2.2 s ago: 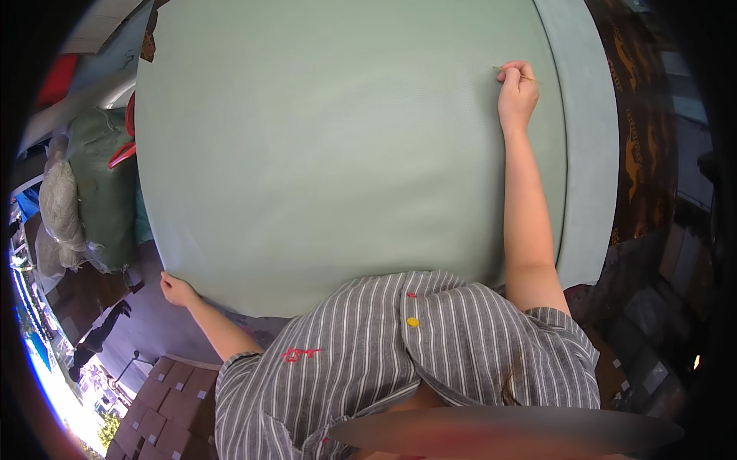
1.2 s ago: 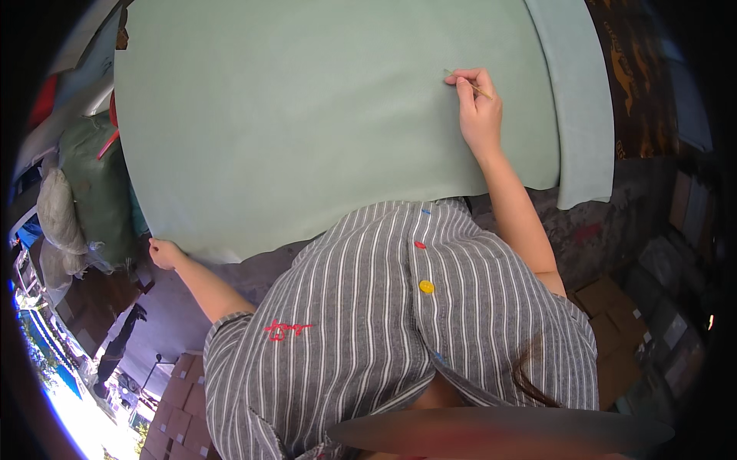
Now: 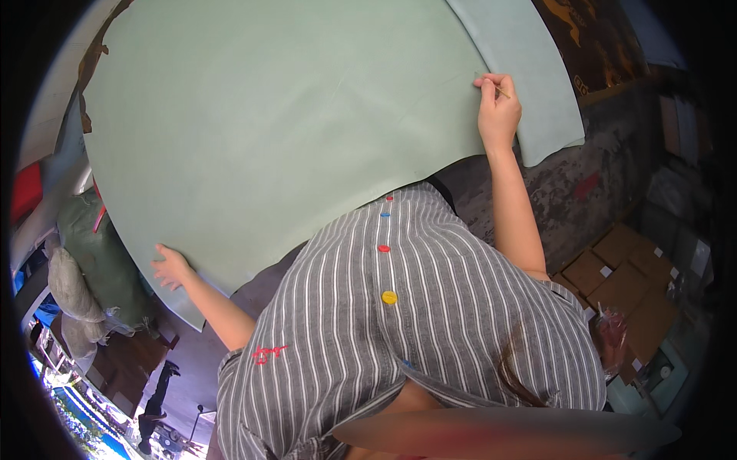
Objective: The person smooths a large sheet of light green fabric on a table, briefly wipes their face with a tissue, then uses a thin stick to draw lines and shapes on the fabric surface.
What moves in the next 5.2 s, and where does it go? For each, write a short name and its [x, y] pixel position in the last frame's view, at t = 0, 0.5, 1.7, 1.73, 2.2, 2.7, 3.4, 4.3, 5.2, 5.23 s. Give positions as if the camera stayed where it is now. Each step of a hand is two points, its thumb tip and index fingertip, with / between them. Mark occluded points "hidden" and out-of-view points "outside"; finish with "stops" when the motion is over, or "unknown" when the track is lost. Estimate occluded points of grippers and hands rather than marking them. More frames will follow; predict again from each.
large light green fabric sheet: [299, 98] [302, 89] hidden hidden [318, 32] [317, 12] [426, 8] [439, 21] outside outside
thin marking stick: [497, 87] [465, 97] [534, 67] [531, 69] hidden hidden hidden hidden [623, 42] [623, 42]
right hand: [485, 80]/[482, 80] [446, 90]/[449, 79] [520, 60]/[521, 63] [514, 64]/[515, 66] [539, 32]/[529, 18] outside [595, 28]/[597, 33] [621, 21]/[622, 27] [614, 43]/[616, 46] [613, 43]/[614, 45]

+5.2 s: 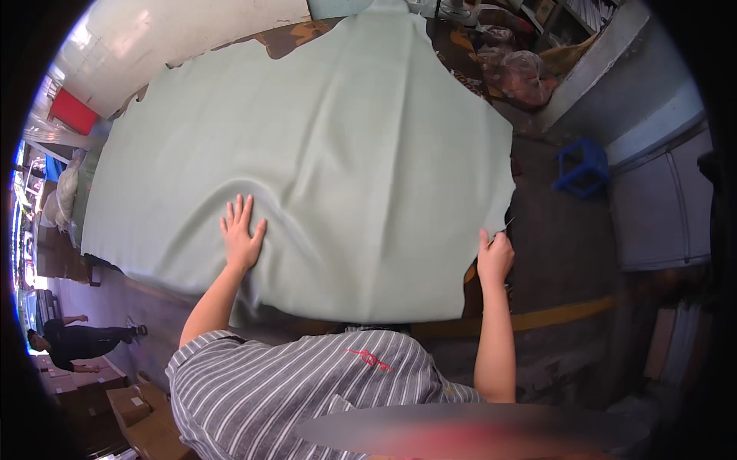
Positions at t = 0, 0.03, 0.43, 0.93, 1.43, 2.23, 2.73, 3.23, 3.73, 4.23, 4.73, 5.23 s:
large light green fabric sheet: [294, 172] [298, 172] [281, 161] [303, 145] [303, 118] stops
thin marking stick: [507, 225] [507, 227] [517, 226] [544, 225] [507, 162] [486, 75] [465, 21] [417, 60] [442, 50] stops
left hand: [266, 221]/[252, 196] [265, 219]/[251, 195] [315, 200]/[288, 187] [487, 216]/[449, 184] [486, 228]/[448, 197] [468, 246]/[436, 225] [492, 91]/[487, 85] [505, 141]/[499, 137] [485, 59]/[472, 43] [482, 71]/[466, 56] stops
right hand: [482, 231]/[491, 238] [480, 230]/[490, 235] [509, 227]/[504, 225] [543, 218]/[539, 216] [508, 161]/[512, 163] [509, 182]/[514, 191] [471, 23]/[466, 22] [431, 68]/[423, 64] [472, 65]/[470, 65] [473, 104]/[476, 107] [470, 104]/[471, 105] [477, 93]/[478, 93]

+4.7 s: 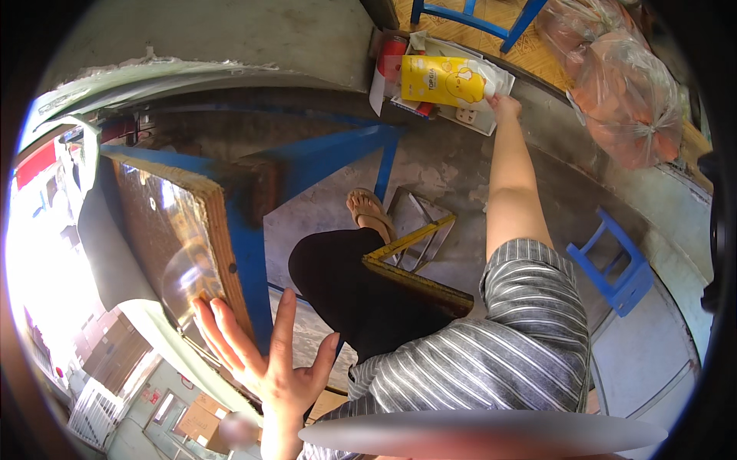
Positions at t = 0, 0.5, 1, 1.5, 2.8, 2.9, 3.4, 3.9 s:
white tissue: [493, 87] [503, 90] [504, 80] [486, 47] outside outside outside outside
yellow tissue pack: [444, 80] [444, 80] [444, 80] [432, 74] [454, 94] stops
left hand: [328, 331]/[288, 294] [325, 330]/[287, 295] [330, 313]/[292, 275] [331, 303]/[296, 267] outside outside outside outside
right hand: [496, 92]/[498, 90] [510, 88]/[513, 89] [515, 72]/[520, 73] [501, 35]/[503, 37] outside outside outside outside

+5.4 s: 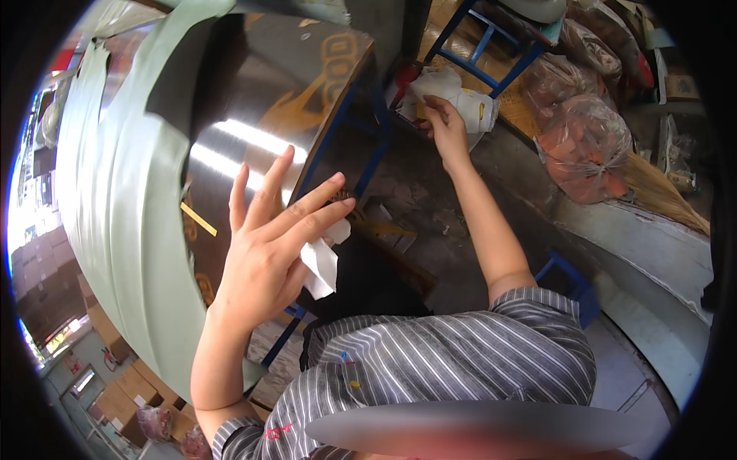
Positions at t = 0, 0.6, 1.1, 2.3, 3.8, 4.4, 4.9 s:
white tissue: [321, 260] [314, 273] [311, 278] [326, 261] [330, 270] [335, 264] [337, 235]
yellow tissue pack: [458, 109] [442, 109] [447, 115] [425, 105] [420, 103] [420, 107] [427, 87]
left hand: [305, 240]/[336, 207] [313, 246]/[324, 232] [319, 254]/[314, 239] [314, 239]/[327, 229] [320, 245]/[335, 227] [326, 244]/[342, 218] [329, 211]/[347, 190]
right hand: [424, 110]/[423, 100] [468, 102]/[477, 104] [491, 123]/[486, 120] [440, 96]/[445, 87] [436, 89]/[441, 90] [422, 80]/[425, 80] [425, 109]/[433, 104]

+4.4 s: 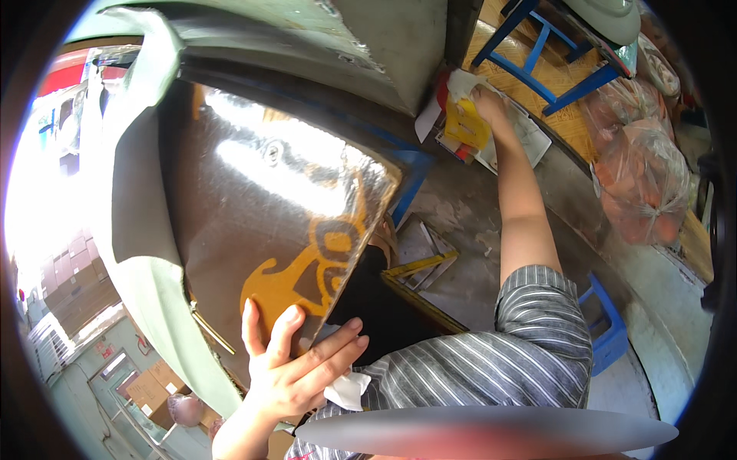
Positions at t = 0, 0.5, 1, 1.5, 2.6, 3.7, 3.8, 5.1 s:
white tissue: [347, 388] [351, 355] [293, 366] outside outside hidden hidden [201, 430]
yellow tissue pack: [466, 122] [474, 101] [470, 113] [470, 113] [470, 113] hidden hidden hidden
left hand: [340, 359]/[357, 338] [342, 332]/[362, 313] [247, 360]/[272, 337] outside outside outside outside [205, 435]/[205, 433]
right hand: [469, 92]/[472, 89] [472, 130]/[481, 122] [372, 378]/[365, 337] outside outside outside outside [194, 426]/[195, 422]

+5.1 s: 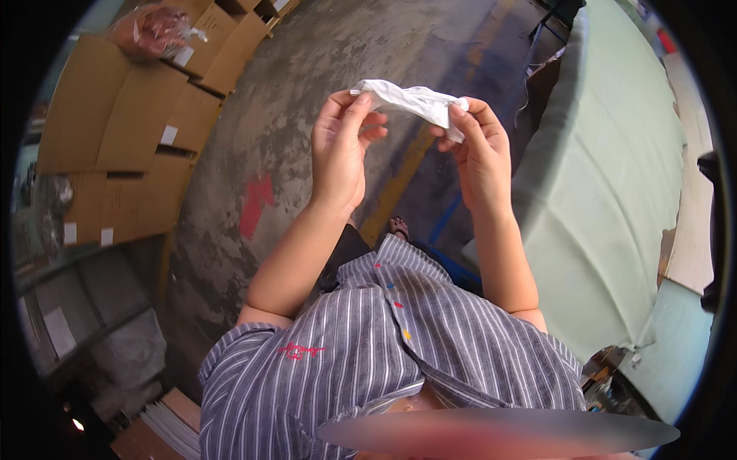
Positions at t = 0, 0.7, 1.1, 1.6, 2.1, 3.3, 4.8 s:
white tissue: [410, 102] outside hidden outside [506, 20] hidden hidden
left hand: [364, 97]/[367, 94] outside unknown

